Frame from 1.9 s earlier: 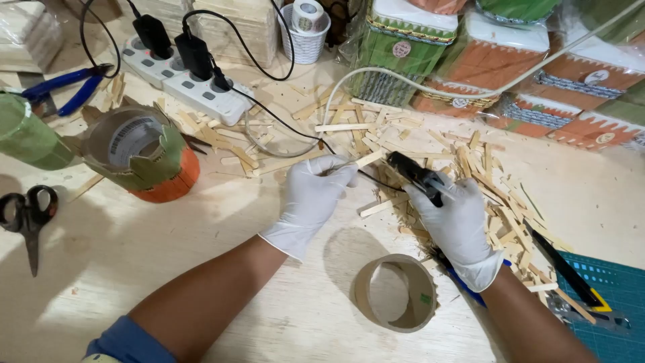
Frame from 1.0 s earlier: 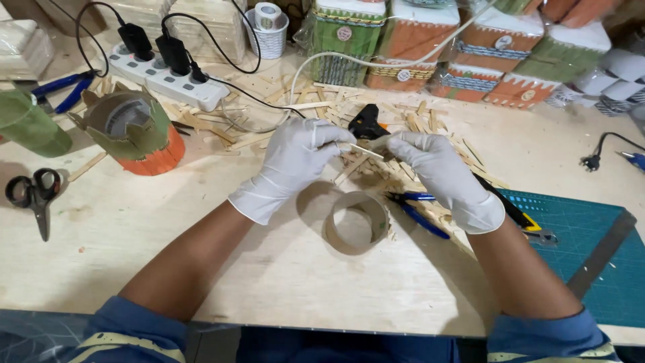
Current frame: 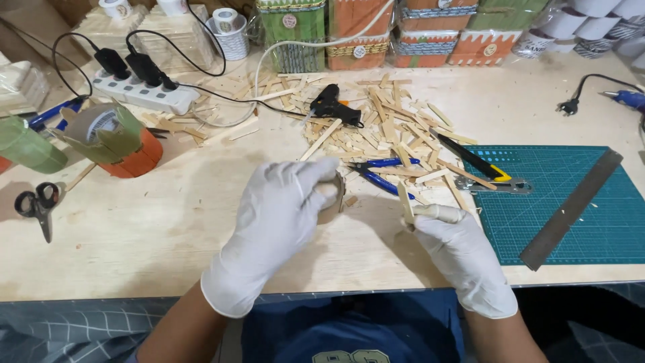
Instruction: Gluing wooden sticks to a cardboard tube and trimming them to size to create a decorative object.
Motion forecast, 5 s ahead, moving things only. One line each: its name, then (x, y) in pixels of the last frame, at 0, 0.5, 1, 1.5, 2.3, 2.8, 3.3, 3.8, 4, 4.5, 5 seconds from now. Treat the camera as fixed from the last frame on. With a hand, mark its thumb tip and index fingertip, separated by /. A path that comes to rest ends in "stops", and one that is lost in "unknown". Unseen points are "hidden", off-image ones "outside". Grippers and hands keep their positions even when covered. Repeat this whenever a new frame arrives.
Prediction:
brown cardboard tube with wooden pickets: (329, 197) (325, 199) (350, 226) (351, 231) (349, 230) (346, 233) stops
pointed wooden stick: (405, 203) (388, 219) (353, 237) (346, 246) (342, 242) (344, 240) (345, 247) stops
left hand: (335, 194)/(337, 164) (337, 225)/(337, 191) (345, 245)/(353, 226) (342, 249)/(347, 234) (335, 242)/(346, 237) (331, 236)/(343, 234) (334, 245)/(338, 232) (335, 252)/(333, 237) (335, 249)/(328, 253) (338, 249)/(334, 248) (335, 249)/(341, 237)
right hand: (407, 222)/(409, 211) (391, 236)/(397, 228) (369, 241)/(368, 233) (365, 256)/(363, 247) (363, 254)/(362, 246) (398, 240)/(400, 229) (356, 254)/(358, 243) (355, 249)/(360, 251) (356, 251)/(361, 251) (356, 249)/(360, 250) (355, 250)/(363, 255)

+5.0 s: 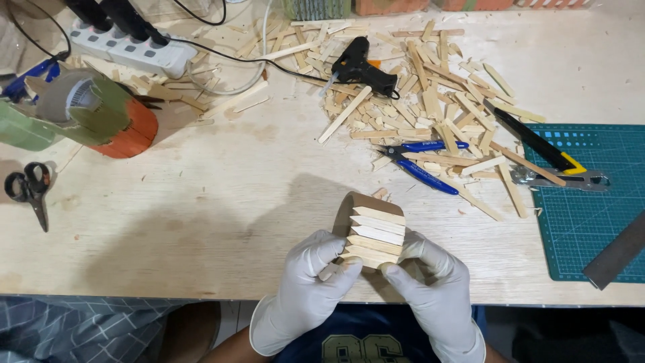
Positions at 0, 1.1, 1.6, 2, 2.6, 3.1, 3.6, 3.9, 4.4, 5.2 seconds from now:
brown cardboard tube with wooden pickets: (371, 230) (368, 230) (357, 224) (361, 221) (371, 195) (380, 212) (379, 215) (374, 210) (370, 204) (322, 148)
pointed wooden stick: (371, 263) hidden hidden hidden (355, 231) (354, 241) (353, 242) (344, 240) (341, 228) hidden
left hand: (358, 258)/(365, 246) (341, 290)/(340, 282) (342, 311)/(344, 278) (305, 266)/(324, 251) (354, 249)/(367, 201) (358, 230)/(373, 215) (352, 241)/(363, 222) (336, 218)/(360, 213) (333, 219)/(358, 199) (317, 180)/(316, 150)
right hand: (383, 267)/(391, 270) (361, 279)/(371, 269) (359, 285)/(365, 279) (362, 277)/(372, 275) (364, 250)/(377, 241) (344, 262)/(370, 228) (356, 256)/(365, 231) (348, 266)/(369, 250) (342, 258)/(367, 242) (364, 249)/(373, 240)

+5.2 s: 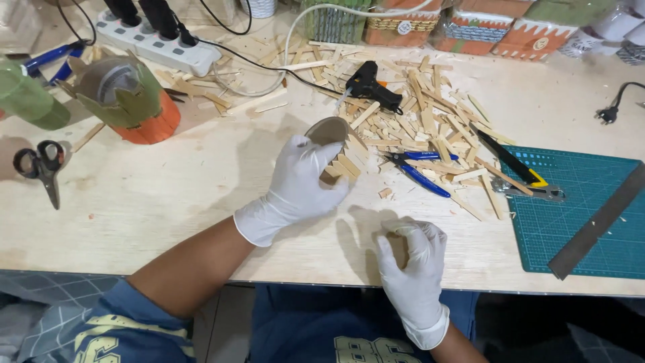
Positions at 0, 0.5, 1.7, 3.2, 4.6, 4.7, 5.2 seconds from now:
brown cardboard tube with wooden pickets: (337, 151) (338, 150) (333, 146) (330, 176) stops
pale pointed wooden stick: (427, 120) (427, 120) (427, 120) (427, 120) (427, 120) (452, 118) (480, 99)
left hand: (342, 174)/(343, 148) (334, 182)/(347, 164) (313, 132)/(325, 148) (343, 115)/(345, 106) (344, 97)/(343, 106) stops
right hand: (379, 237)/(387, 229) (382, 237)/(393, 233) (373, 239)/(376, 237) (495, 215)/(496, 208) (448, 125)/(457, 125) (454, 120)/(461, 120) (479, 100)/(479, 98)

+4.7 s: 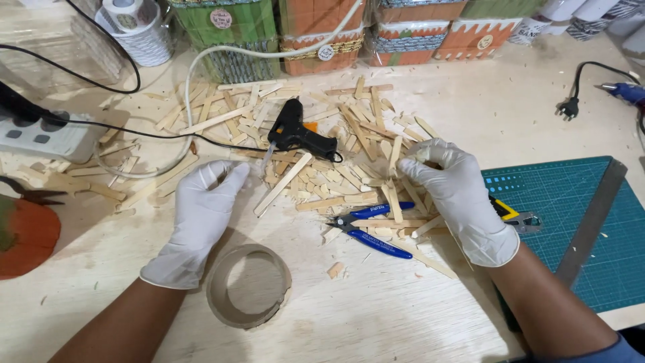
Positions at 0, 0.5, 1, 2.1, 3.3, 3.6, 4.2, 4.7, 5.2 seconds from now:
brown cardboard tube with wooden pickets: (249, 286) (249, 286) (249, 286) (257, 243) (294, 225) (289, 222) (285, 229) stops
pale pointed wooden stick: (395, 154) (420, 137) (423, 139) (351, 203) (313, 226) (307, 231) (306, 236) (297, 241) (296, 234)
left hand: (258, 166)/(258, 177) (258, 168)/(258, 177) (257, 163)/(250, 160) (294, 279)/(274, 276) (303, 256)/(291, 245) (307, 255)/(284, 251) (282, 259)/(285, 250) (280, 255)/(281, 241) (274, 254)/(280, 230)
right hand: (396, 164)/(404, 161) (416, 148)/(416, 143) (420, 143)/(415, 136) (367, 225)/(369, 208) (341, 228)/(336, 221) (333, 240)/(333, 233) (330, 244)/(329, 233) (321, 238)/(323, 239) (318, 246)/(315, 244)

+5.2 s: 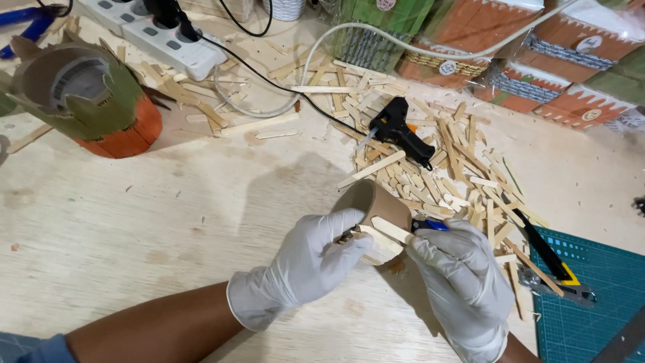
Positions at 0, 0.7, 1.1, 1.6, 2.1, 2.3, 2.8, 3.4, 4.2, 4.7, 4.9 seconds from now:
brown cardboard tube with wooden pickets: (373, 219) (375, 219) (378, 220) (380, 225) (375, 220) (371, 216) (372, 218) (364, 230) (338, 218) stops
pale pointed wooden stick: (392, 230) (381, 229) (385, 238) (387, 245) (384, 238) (381, 232) (386, 241) (374, 258) (440, 248) (420, 262) (413, 260)
left hand: (366, 241)/(371, 220) (374, 232)/(372, 226) (376, 241)/(377, 217) (379, 248)/(382, 229) (374, 239)/(378, 216) (370, 234)/(372, 224) (373, 242)/(381, 225) (385, 266)/(362, 267) (421, 281)/(425, 232) (428, 266)/(419, 295) (415, 272)/(415, 289)
right hand: (407, 249)/(416, 246) (403, 247)/(412, 246) (413, 253)/(415, 238) (406, 263)/(424, 254) (395, 269)/(402, 250) (404, 260)/(406, 264) (471, 224)/(463, 209) (378, 271)/(395, 266) (428, 268)/(431, 274) (439, 270)/(461, 214) (441, 261)/(462, 211)

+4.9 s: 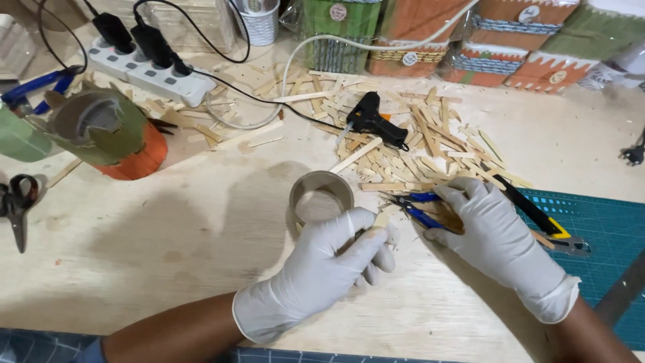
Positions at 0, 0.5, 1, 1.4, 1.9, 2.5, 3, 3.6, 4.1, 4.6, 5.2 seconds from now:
pale pointed wooden stick: (380, 222) (382, 236) (379, 234) (377, 230) (377, 229) (379, 233) (384, 243) (384, 243) (398, 265) (393, 249) (384, 240)
blue-handled flush cutters: (417, 207) (427, 202) (447, 222) (414, 250) (409, 249) (409, 252) (405, 254) (414, 252) (436, 246) (437, 244) (411, 261)
left hand: (382, 232)/(386, 248) (380, 246)/(392, 254) (377, 241)/(390, 250) (376, 242)/(384, 245) (377, 240)/(383, 243) (381, 245)/(388, 245) (388, 254)/(394, 256) (385, 253)/(392, 260) (396, 276)/(393, 293) (390, 261)/(397, 257) (384, 258)/(385, 244)
right hand: (426, 233)/(437, 184) (423, 228)/(442, 180) (451, 244)/(437, 216) (429, 264)/(401, 239) (419, 262)/(411, 264) (416, 262)/(400, 256) (412, 265)/(409, 268) (412, 255)/(408, 259) (408, 263)/(406, 251) (430, 253)/(412, 238) (411, 270)/(402, 241)

